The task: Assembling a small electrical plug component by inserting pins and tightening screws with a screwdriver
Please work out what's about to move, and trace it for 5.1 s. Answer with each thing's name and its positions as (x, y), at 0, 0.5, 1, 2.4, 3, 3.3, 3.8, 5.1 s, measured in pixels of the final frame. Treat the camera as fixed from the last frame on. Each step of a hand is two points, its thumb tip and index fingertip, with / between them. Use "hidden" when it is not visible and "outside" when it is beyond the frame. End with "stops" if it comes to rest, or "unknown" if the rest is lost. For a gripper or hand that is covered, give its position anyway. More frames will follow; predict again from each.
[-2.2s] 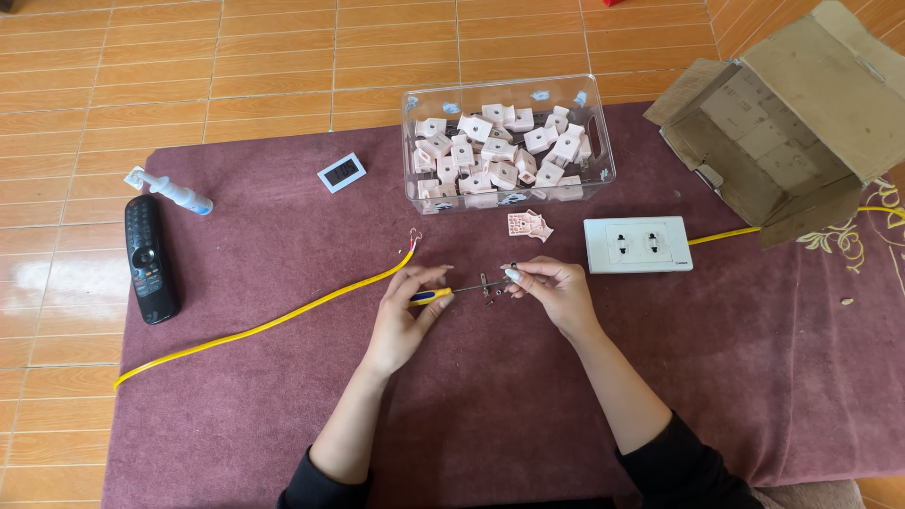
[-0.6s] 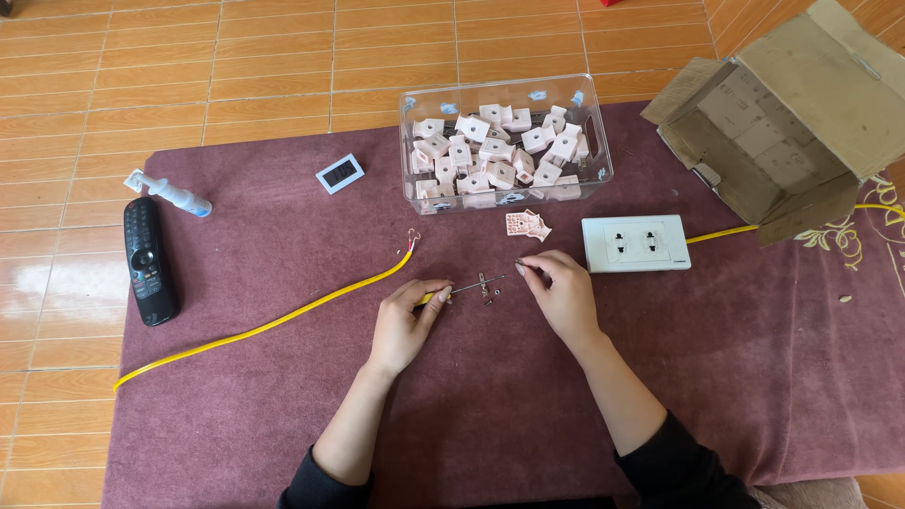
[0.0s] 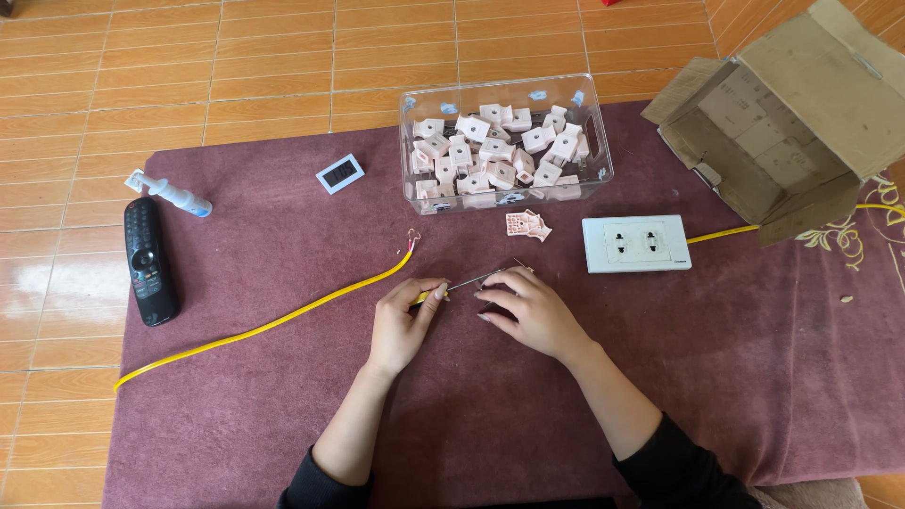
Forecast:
yellow-handled screwdriver: (447, 290) (448, 289) (448, 291) (465, 324) (461, 309) (462, 312) stops
metal plug pin: (482, 286) (485, 305) (493, 300) (473, 334) (475, 316) stops
left hand: (439, 290)/(445, 286) (441, 292)/(447, 287) (439, 292)/(447, 288) (461, 324)/(456, 325) stops
right hand: (485, 313)/(479, 296) (488, 315)/(477, 303) (497, 295)/(490, 284) (473, 333)/(470, 307) (481, 317)/(476, 307) (478, 323)/(470, 313) (501, 306)/(497, 290) (609, 253)/(595, 265)

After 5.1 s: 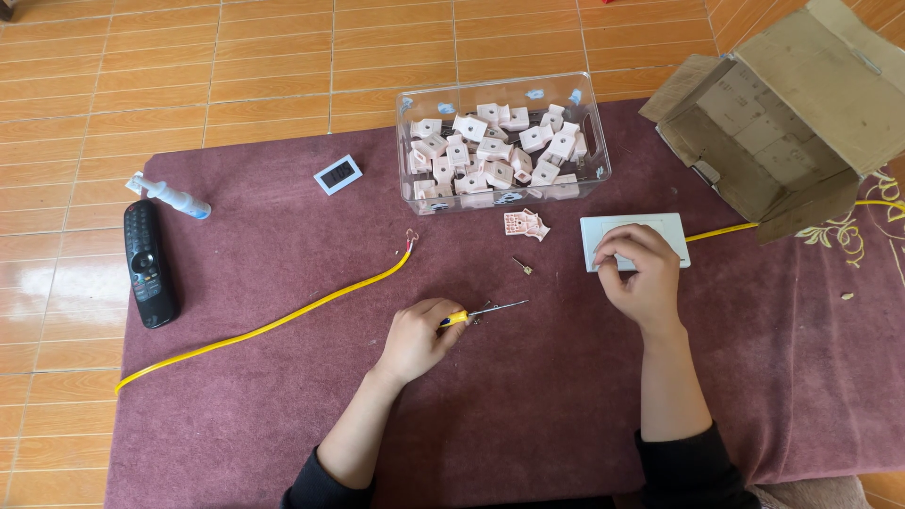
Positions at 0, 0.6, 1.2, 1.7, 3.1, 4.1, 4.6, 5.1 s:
right hand: (611, 252)/(597, 264) (631, 242)/(610, 248) (638, 244)/(623, 230) (630, 252)/(615, 245) (648, 237)/(631, 237) (651, 247)/(643, 251) (690, 233)/(672, 236) (696, 240)/(683, 241)

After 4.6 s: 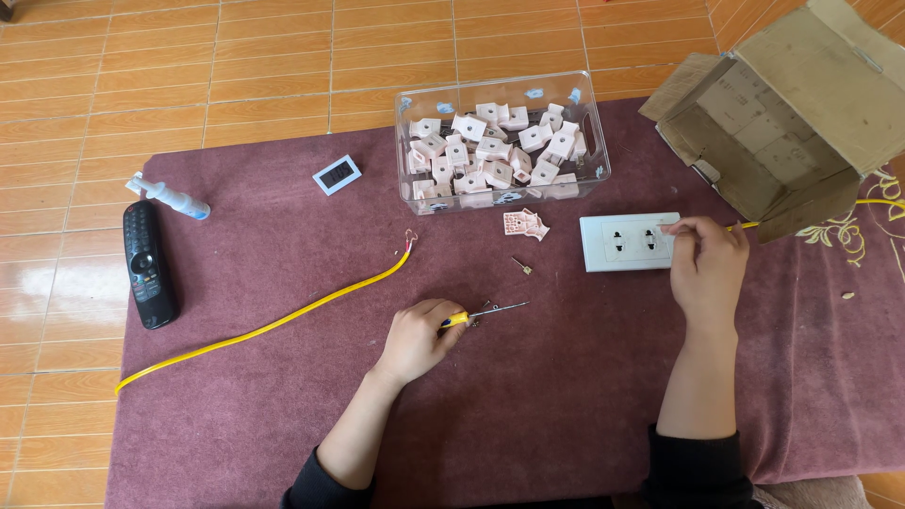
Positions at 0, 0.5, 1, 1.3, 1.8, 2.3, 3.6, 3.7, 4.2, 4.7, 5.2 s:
yellow-handled screwdriver: (468, 317) (468, 316) (468, 316) (468, 317) (469, 316) (465, 312) (451, 296) stops
metal plug pin: (474, 321) (474, 320) (474, 321) (474, 321) (475, 321) (477, 321) (509, 272) (516, 270) (514, 273) (510, 279) (511, 280)
left hand: (461, 325)/(459, 314) (461, 326)/(459, 313) (463, 323)/(460, 320) (463, 323)/(460, 320) (462, 323)/(461, 320) (466, 321)/(464, 318) (451, 307)/(451, 293) (451, 306)/(444, 290) (451, 303)/(449, 292) (437, 295)/(450, 294) (449, 302)/(450, 287)
right hand: (690, 232)/(673, 235) (696, 239)/(684, 240) (651, 241)/(641, 239) (657, 245)/(647, 251) (680, 236)/(671, 237) (541, 288)/(524, 270) (509, 284)/(505, 277) (517, 274)/(513, 269) (519, 271)/(515, 265) (517, 279)/(517, 272) (515, 283)/(514, 275)

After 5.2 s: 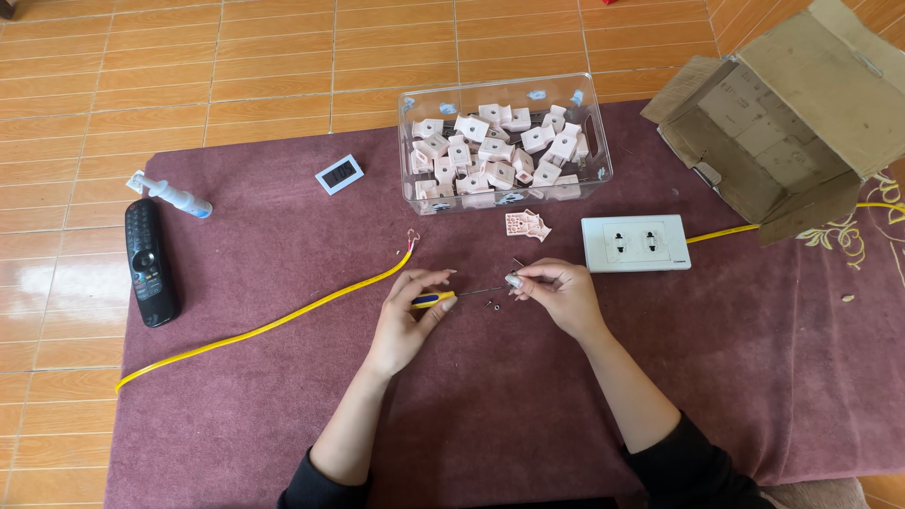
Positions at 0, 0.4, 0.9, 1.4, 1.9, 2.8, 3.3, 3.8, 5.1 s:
yellow cable with stripped end: (271, 325) (271, 325) (271, 325) (271, 325) (271, 325) (274, 327) (299, 347) (341, 360) (321, 351)
metal plug pin: (512, 280) (512, 277) (514, 273) (517, 269) (517, 269) (513, 269) (513, 269) (514, 269) (527, 260)
left hand: (451, 301)/(451, 287) (456, 303)/(453, 282) (452, 302)/(453, 286) (440, 297)/(438, 289) (428, 292)/(425, 282) (359, 296)/(368, 278) (423, 306)/(427, 296) (484, 353)/(496, 349) (467, 317)/(472, 309)
right hand: (516, 283)/(514, 275) (518, 280)/(517, 274) (520, 277)/(519, 269) (522, 271)/(523, 263) (520, 274)/(521, 265) (519, 273)/(520, 264) (518, 273)/(520, 264) (519, 274)/(520, 265) (533, 262)/(530, 254)

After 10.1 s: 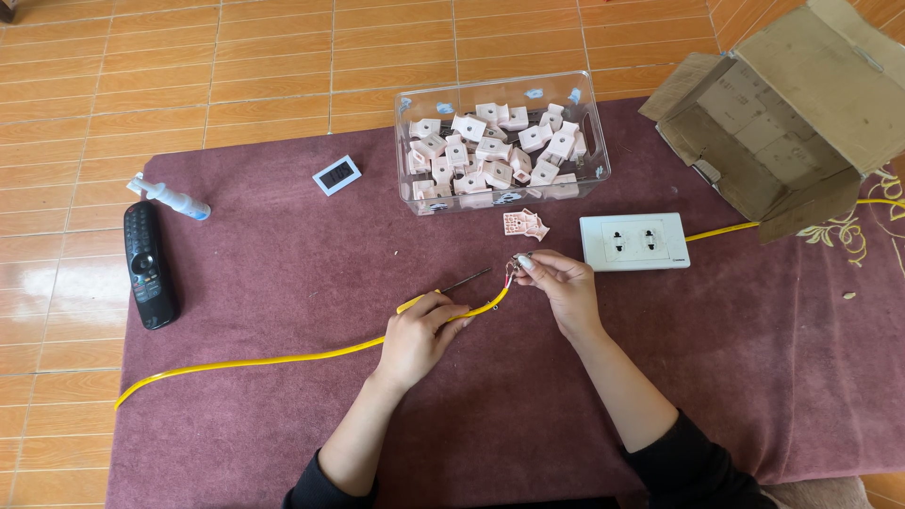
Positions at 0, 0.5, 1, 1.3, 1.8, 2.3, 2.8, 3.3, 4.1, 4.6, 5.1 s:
yellow-handled screwdriver: (441, 291) (441, 291) (441, 291) (441, 291) (441, 291) (441, 291) (441, 291) (441, 291) (441, 291) (439, 290) (428, 276)
yellow cable with stripped end: (320, 355) (320, 369) (320, 377) (320, 364) (317, 367) (315, 375) stops
metal plug pin: (520, 262) (516, 266) (514, 267) (516, 269) (505, 286) (499, 294) (497, 296) (497, 295) (490, 297) (491, 291) (491, 288)
left hand: (464, 319)/(469, 313) (466, 328)/(471, 322) (465, 327)/(468, 323) (465, 323)/(468, 315) (477, 333)/(476, 303) (479, 334)/(494, 305) (472, 331)/(493, 314) (477, 333)/(487, 308) (479, 335)/(481, 304) (420, 315)/(424, 280) (415, 300)/(417, 275)
right hand: (525, 262)/(524, 256) (519, 267)/(521, 257) (520, 272)/(520, 263) (517, 276)/(519, 266) (511, 283)/(510, 277) (500, 297)/(502, 290) (500, 296)/(502, 288) (501, 292)/(500, 288) (498, 295)/(495, 288) (495, 292)/(491, 285) (494, 290)/(490, 281)

